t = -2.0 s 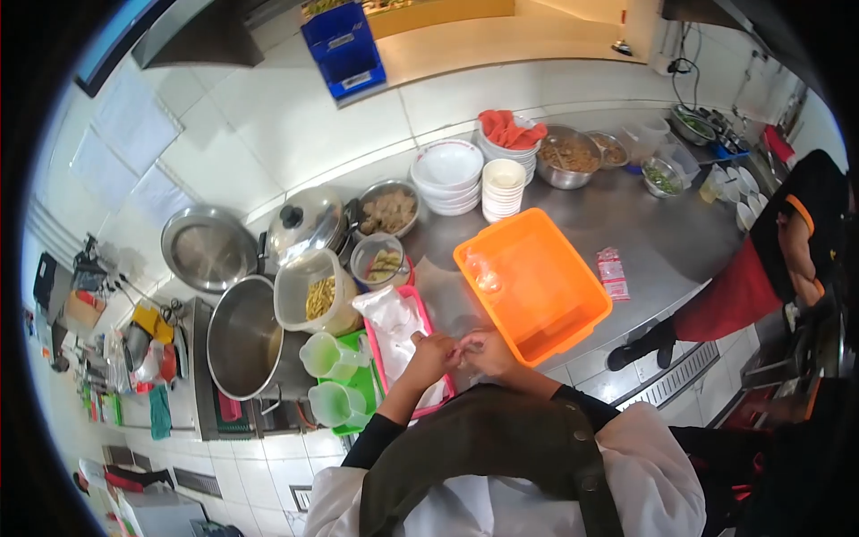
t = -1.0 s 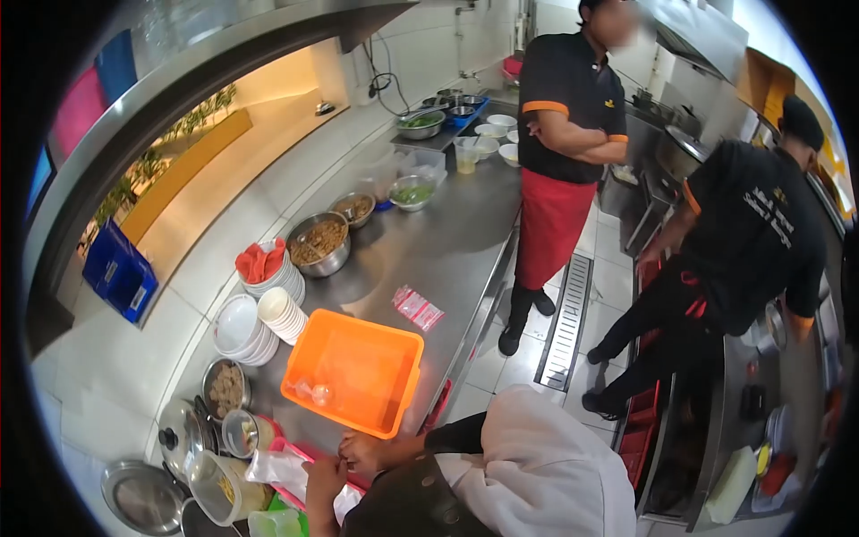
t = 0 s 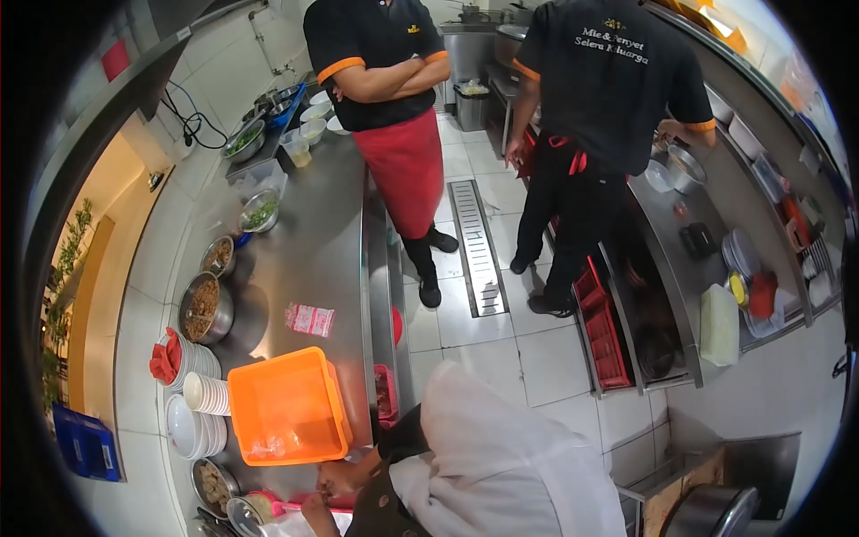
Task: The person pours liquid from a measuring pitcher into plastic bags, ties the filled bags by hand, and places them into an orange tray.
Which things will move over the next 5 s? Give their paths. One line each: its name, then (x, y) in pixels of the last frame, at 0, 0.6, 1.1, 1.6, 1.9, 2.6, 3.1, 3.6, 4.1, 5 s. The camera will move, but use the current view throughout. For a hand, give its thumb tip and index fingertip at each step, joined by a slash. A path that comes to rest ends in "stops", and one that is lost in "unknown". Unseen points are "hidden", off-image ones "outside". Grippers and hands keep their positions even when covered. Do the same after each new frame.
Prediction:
red-labelled pack of plastic bags: (310, 320) (310, 320) (310, 320) (310, 320) (310, 320) (310, 320) (310, 320) (305, 320) (296, 369) (321, 396)
small filled, tied plastic bag: hidden hidden hidden hidden (300, 502) (289, 443) stops
left hand: (320, 492)/(329, 500) (321, 491)/(331, 502) (315, 494)/(327, 503) (317, 499)/(326, 508) (277, 505)/(294, 517) outside/(335, 534) (327, 527)/(332, 523) (319, 467)/(309, 472) (314, 352)/(265, 352) (329, 388)/(300, 387)
right hand: (333, 502)/(330, 496) (331, 500)/(331, 493) (333, 500)/(324, 494) (329, 503)/(322, 501) (287, 505)/(280, 502) (275, 452)/(272, 448) (257, 355)/(263, 353) (304, 324)/(301, 311) (304, 372)/(291, 357) (337, 388)/(335, 384)

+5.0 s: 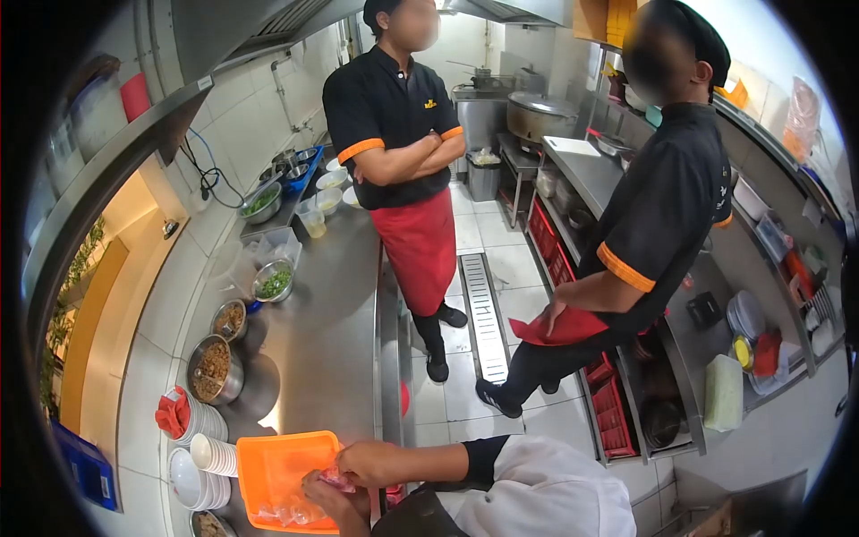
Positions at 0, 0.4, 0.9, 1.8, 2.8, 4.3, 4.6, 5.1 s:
orange plastic tray: (289, 481) (289, 481) (289, 481) (289, 481) (294, 482) (302, 424) stops
red-labelled pack of plastic bags: (336, 479) (336, 480) (310, 486) (330, 523) (313, 532) (318, 536) (313, 536) (311, 534)
empty clear plastic bag: hidden hidden (294, 456) hidden (335, 452) (322, 517) (317, 506) (302, 526)
left hand: (345, 475)/(316, 473) (355, 475)/(322, 472) (318, 490)/(292, 490) (324, 527)/(294, 532) outside/(306, 532) outside outside (302, 531)/(303, 529)
right hand: (355, 481)/(353, 476) (353, 480)/(347, 477) (304, 447)/(301, 446) (318, 533)/(316, 533) (317, 448)/(323, 431) (301, 520)/(297, 510) (295, 503)/(288, 491) (299, 517)/(293, 514)

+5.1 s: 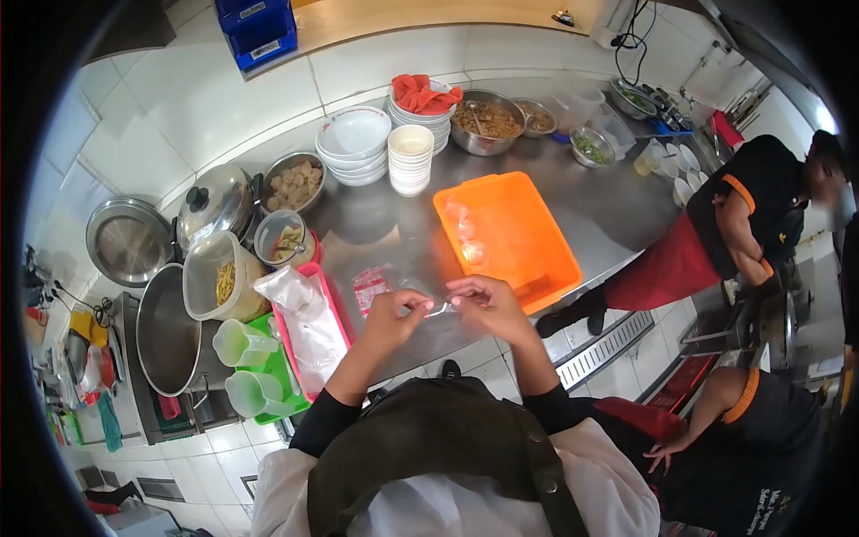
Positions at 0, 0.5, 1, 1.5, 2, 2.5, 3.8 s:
empty clear plastic bag: (439, 306) (419, 337) (382, 350) (379, 354) (357, 360) (301, 393) (298, 447)
left hand: (430, 309)/(429, 306) (401, 334)/(395, 327) (374, 350)/(374, 352) (356, 331)/(359, 346) (355, 374)/(339, 347) (291, 412)/(286, 408) (285, 453)/(287, 447)
right hand: (455, 301)/(451, 291) (426, 329)/(423, 329) (382, 346)/(386, 345) (405, 351)/(404, 351) (361, 374)/(367, 348) (314, 379)/(314, 366) (308, 429)/(303, 429)

